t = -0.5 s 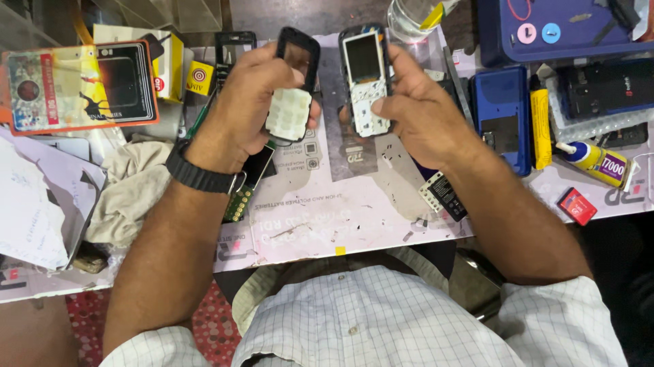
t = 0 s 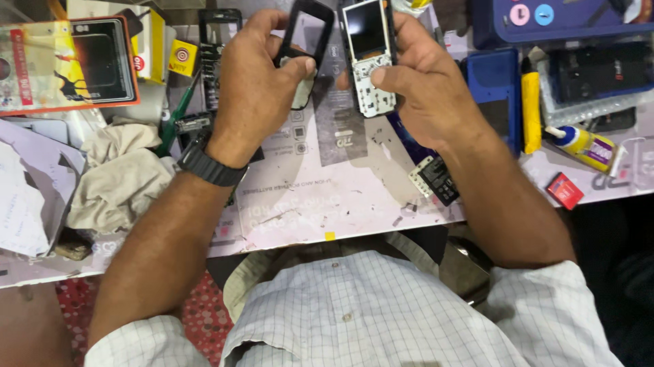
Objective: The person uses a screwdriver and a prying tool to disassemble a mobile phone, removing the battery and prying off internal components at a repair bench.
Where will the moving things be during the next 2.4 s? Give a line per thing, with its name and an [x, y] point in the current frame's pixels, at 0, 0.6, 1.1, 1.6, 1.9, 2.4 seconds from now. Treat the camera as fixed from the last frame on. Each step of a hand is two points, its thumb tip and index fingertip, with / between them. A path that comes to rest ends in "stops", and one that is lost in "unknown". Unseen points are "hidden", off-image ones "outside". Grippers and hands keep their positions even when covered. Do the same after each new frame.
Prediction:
opened phone body with screen: [369, 57] [353, 75] [354, 70] [345, 82] [339, 85] [342, 93]
left hand: [307, 62]/[293, 22] [315, 98]/[291, 55] [283, 126]/[277, 97] [290, 107]/[284, 62] [338, 103]/[339, 86] [334, 112]/[343, 84]
right hand: [372, 79]/[362, 25] [359, 81]/[350, 44] [356, 79]/[348, 39] [351, 86]/[343, 56] [348, 100]/[342, 68] [360, 98]/[349, 77]

